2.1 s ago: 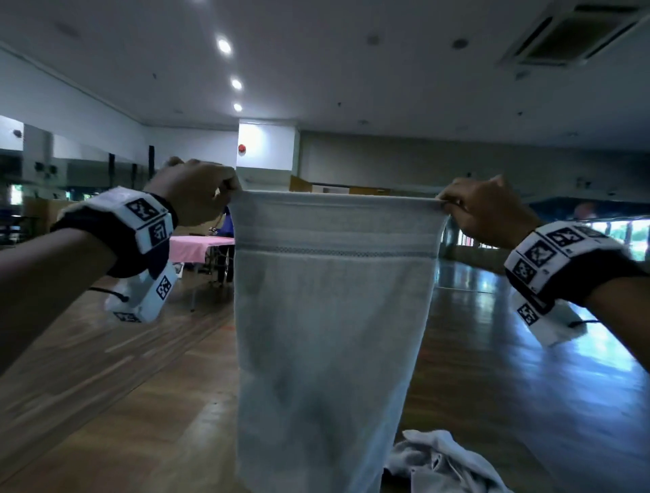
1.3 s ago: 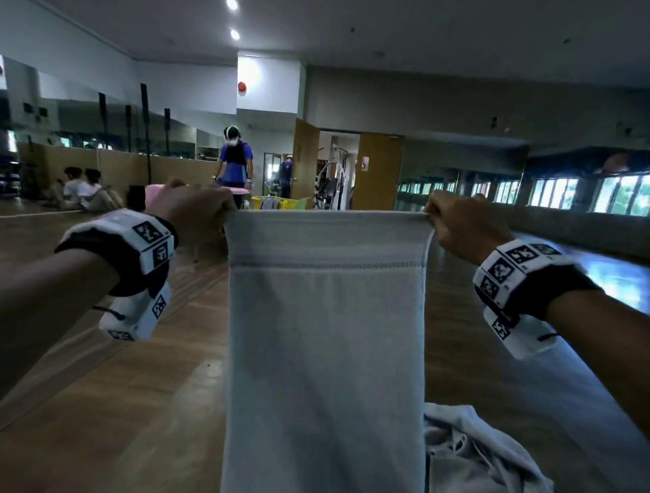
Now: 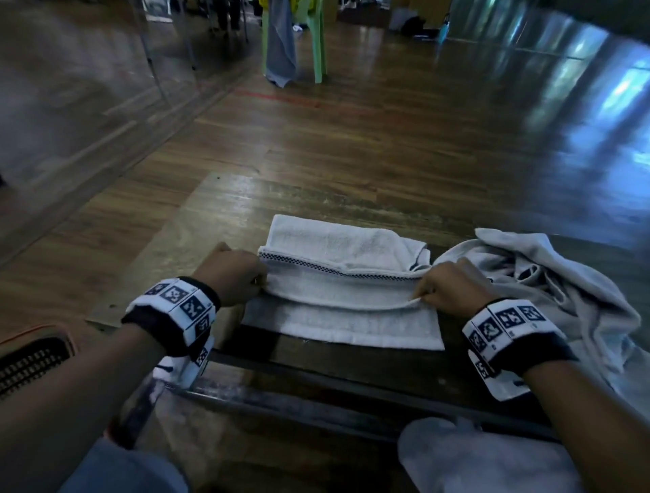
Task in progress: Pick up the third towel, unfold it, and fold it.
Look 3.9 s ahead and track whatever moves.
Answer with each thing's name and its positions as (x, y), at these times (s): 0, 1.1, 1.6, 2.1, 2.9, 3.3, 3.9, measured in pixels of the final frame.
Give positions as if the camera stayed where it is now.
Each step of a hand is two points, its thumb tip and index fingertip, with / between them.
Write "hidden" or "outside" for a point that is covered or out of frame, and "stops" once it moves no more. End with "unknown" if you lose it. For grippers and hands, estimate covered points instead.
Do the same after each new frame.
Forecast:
white towel with checkered stripe: (343, 280) (341, 289) (343, 293) stops
left hand: (260, 281)/(261, 282) (247, 330)/(258, 325) (244, 311)/(243, 313) (235, 343)/(246, 336) (238, 353)/(233, 348) (230, 360)/(239, 343) (235, 346)/(241, 337)
right hand: (419, 292)/(410, 296) (435, 362)/(427, 352) (448, 329)/(447, 335) (431, 369)/(426, 349) (436, 369)/(430, 359) (439, 368)/(434, 362) (442, 369)/(434, 359)

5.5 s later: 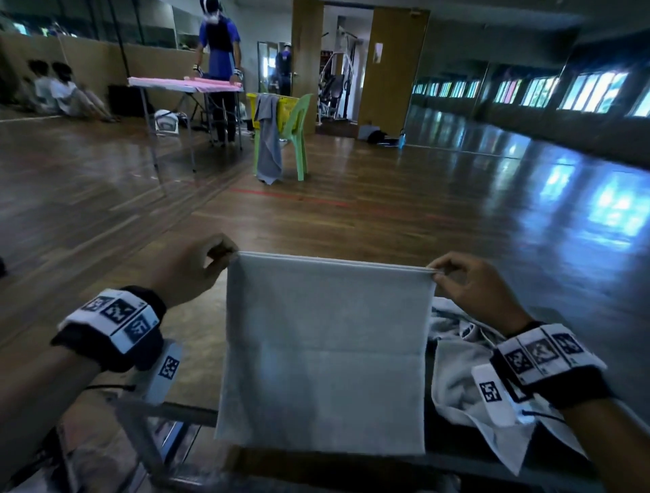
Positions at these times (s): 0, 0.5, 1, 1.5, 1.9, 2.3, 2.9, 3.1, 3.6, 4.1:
white towel with checkered stripe: (326, 354) (322, 377) (320, 362) (319, 366) (320, 367) (324, 362) (324, 405) stops
left hand: (232, 255)/(231, 257) (232, 406)/(231, 405) (238, 377)/(234, 377) (233, 396)/(238, 394) (232, 401)/(235, 396) (237, 357)/(239, 355) (245, 355)/(249, 353) (272, 355)/(282, 345) (279, 358)/(280, 358) (276, 355)/(282, 353)
right hand: (434, 276)/(429, 274) (413, 398)/(405, 394) (409, 380)/(404, 379) (405, 407)/(400, 400) (414, 411)/(401, 401) (418, 369)/(409, 366) (403, 361)/(393, 362) (376, 359)/(373, 355) (372, 364)/(373, 367) (370, 359)/(366, 357)

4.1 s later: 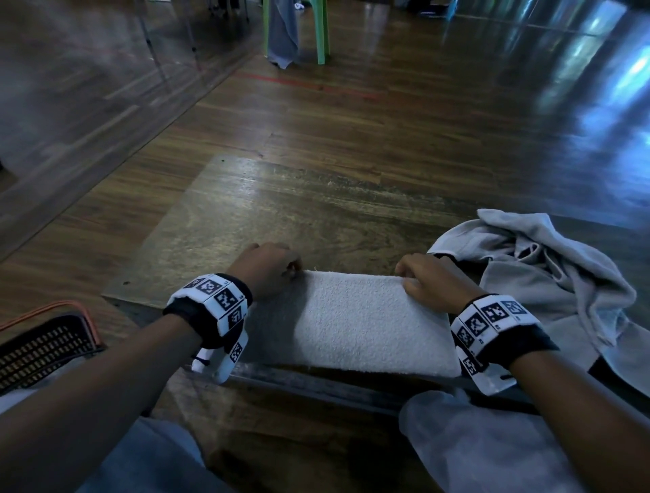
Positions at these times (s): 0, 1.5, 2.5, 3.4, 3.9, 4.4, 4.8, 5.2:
white towel with checkered stripe: (350, 321) (342, 310) (313, 279) (367, 302) (337, 303) (337, 315) (331, 324) (332, 325)
left hand: (294, 268)/(301, 266) (308, 303)/(305, 276) (381, 369)/(377, 354) (334, 302)/(322, 305) (287, 285)/(276, 290) (277, 276)/(280, 276) (297, 283)/(306, 279) (297, 282)/(298, 282)
right hand: (404, 278)/(399, 275) (376, 327)/(374, 309) (406, 287)/(413, 284) (395, 239)/(388, 237) (337, 240)/(339, 245) (347, 269)/(342, 259) (364, 288)/(361, 275) (364, 284)/(363, 279)

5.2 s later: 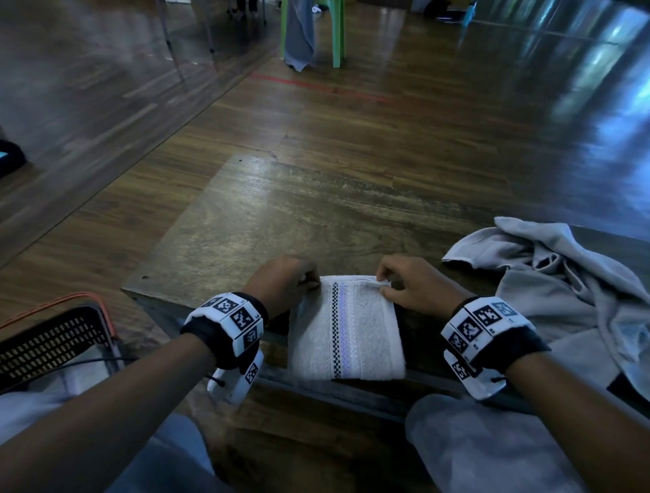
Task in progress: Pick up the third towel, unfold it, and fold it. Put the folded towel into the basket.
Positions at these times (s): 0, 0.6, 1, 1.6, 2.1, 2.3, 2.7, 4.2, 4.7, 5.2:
white towel with checkered stripe: (346, 327) (349, 323) (349, 324) (348, 320) (346, 318) (348, 317) (348, 317) hidden hidden outside
left hand: (313, 284)/(314, 283) (315, 277)/(315, 278) (313, 278)/(313, 279) (314, 277)/(323, 270) (343, 315)/(328, 275) (340, 307)/(320, 267) (308, 289)/(294, 270) outside unknown
right hand: (380, 288)/(380, 283) (380, 281)/(380, 275) (382, 283)/(387, 280) (381, 281)/(372, 275) (364, 301)/(369, 271) (368, 296)/(372, 267) (394, 287)/(394, 299) (85, 270)/(19, 244) outside (24, 413)/(15, 402)

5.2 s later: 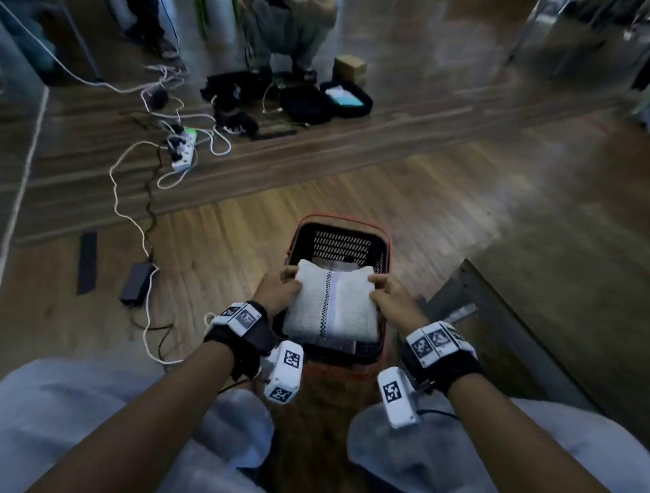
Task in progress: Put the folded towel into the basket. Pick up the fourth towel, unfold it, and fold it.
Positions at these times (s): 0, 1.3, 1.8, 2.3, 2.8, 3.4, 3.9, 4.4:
white towel with checkered stripe: (333, 303) (334, 279) (334, 279) (334, 279) hidden hidden hidden hidden
left hand: (298, 283)/(302, 271) (323, 271)/(318, 257) (321, 282)/(313, 274) (345, 186)/(328, 189) (535, 224)/(488, 211) outside outside outside
right hand: (373, 292)/(367, 280) (347, 279)/(353, 264) (345, 285)/(352, 273) (387, 218)/(400, 233) (618, 277)/(627, 271) outside unknown

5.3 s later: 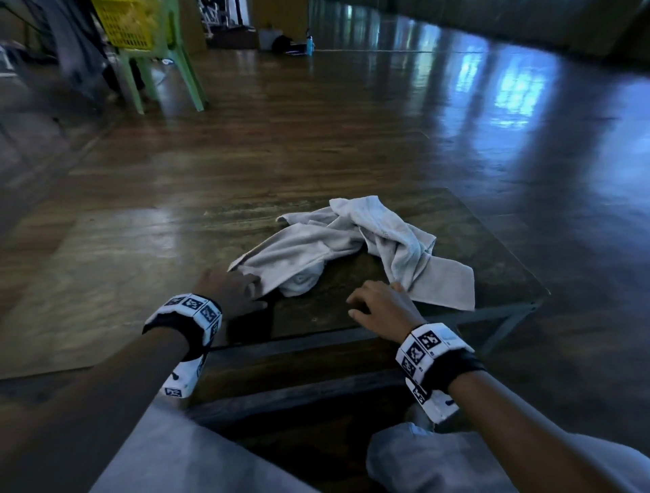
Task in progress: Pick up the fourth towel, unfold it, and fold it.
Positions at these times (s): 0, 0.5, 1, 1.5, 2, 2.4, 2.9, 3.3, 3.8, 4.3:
crumpled pale grey towel: (302, 250) (282, 249) (239, 283) (220, 282) (198, 287) (199, 285) (196, 282) (185, 284) (119, 267) (178, 282)
left hand: (266, 300)/(259, 279) (230, 306)/(247, 295) (116, 290)/(135, 290) (234, 312)/(239, 309) (190, 333)/(194, 334) (169, 330)/(166, 331) (219, 320)/(224, 309) (187, 286)/(188, 298) (14, 206)/(3, 242) (187, 255)/(172, 210)
right hand: (348, 308)/(347, 296) (291, 290)/(282, 281) (300, 292)/(298, 287) (264, 311)/(262, 306) (252, 321)/(251, 318) (241, 316)/(234, 302) (246, 299)/(239, 292) (246, 286)/(246, 279) (258, 244)/(267, 236) (258, 239)/(267, 240)

